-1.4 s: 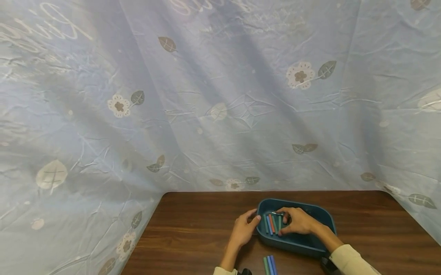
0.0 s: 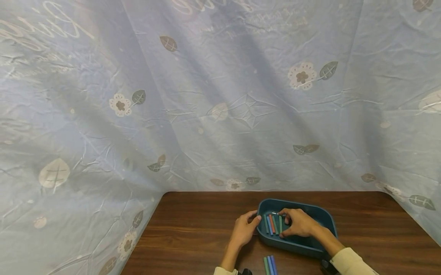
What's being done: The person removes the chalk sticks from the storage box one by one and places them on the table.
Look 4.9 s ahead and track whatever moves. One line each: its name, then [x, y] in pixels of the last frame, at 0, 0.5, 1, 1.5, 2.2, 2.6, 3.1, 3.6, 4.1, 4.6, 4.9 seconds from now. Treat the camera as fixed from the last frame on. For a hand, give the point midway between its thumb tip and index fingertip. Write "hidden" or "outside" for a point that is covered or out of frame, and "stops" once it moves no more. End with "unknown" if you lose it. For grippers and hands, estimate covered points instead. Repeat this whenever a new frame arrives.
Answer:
green chalk stick: [280, 225] [279, 221] [278, 223] [278, 232] [280, 243] [278, 254] [279, 263] [280, 266] stops
right hand: [277, 224] [276, 220] [274, 222] [275, 231] [275, 238] [274, 248] [275, 260] [277, 264] stops

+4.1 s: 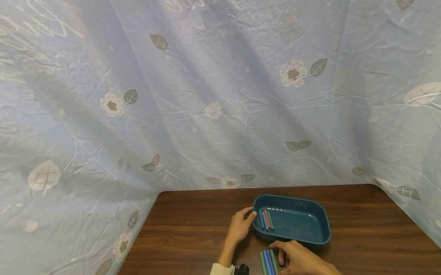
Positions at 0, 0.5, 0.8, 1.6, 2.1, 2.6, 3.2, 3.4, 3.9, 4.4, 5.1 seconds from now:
right hand: [270, 261] [269, 260] [270, 260] [267, 256] [267, 234] [267, 218] [269, 217] [270, 216] [268, 218] stops

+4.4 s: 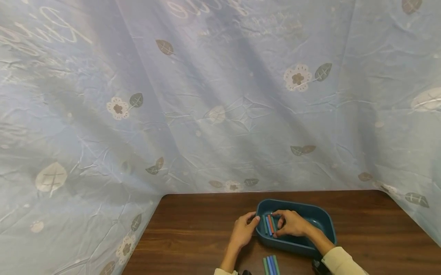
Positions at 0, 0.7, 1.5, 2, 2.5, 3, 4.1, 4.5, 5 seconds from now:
dark green chalk stick: [274, 224] [274, 224] [274, 222] [274, 223] [275, 223] [278, 227] [280, 258] [283, 264] [282, 267]
right hand: [272, 225] [272, 225] [271, 224] [272, 222] [273, 221] [275, 224] [277, 254] [278, 261] [278, 265]

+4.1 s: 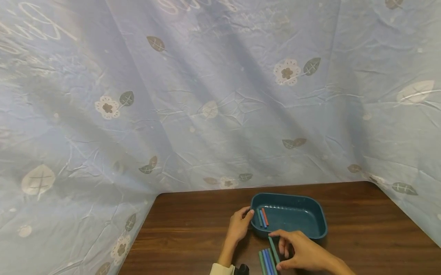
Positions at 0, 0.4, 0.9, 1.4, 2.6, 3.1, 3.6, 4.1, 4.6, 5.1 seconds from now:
dark green chalk stick: [274, 251] [277, 257] stops
right hand: [271, 247] [273, 254] [272, 257] [272, 260] [270, 254] [268, 240] [268, 230] [269, 222] [268, 216] [266, 216]

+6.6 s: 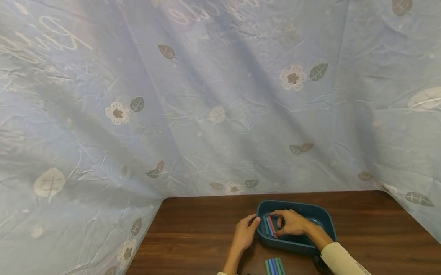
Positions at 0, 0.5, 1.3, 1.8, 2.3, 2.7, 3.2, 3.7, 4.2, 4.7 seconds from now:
orange chalk stick: [273, 226] [273, 227] [274, 226] [274, 225] [277, 218] [277, 224] [277, 235] [279, 250] [281, 265] [284, 267]
right hand: [270, 224] [270, 226] [271, 226] [272, 223] [276, 217] [275, 222] [276, 233] [277, 247] [279, 261] [282, 264]

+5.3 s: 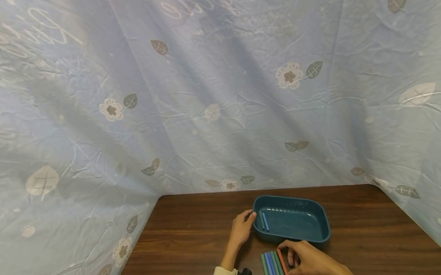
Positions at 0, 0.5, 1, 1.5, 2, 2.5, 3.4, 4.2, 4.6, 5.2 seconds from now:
right hand: [279, 259] [278, 260] [278, 259] [275, 258] [271, 255] [272, 231] [266, 214] [263, 215] [262, 219] [262, 219]

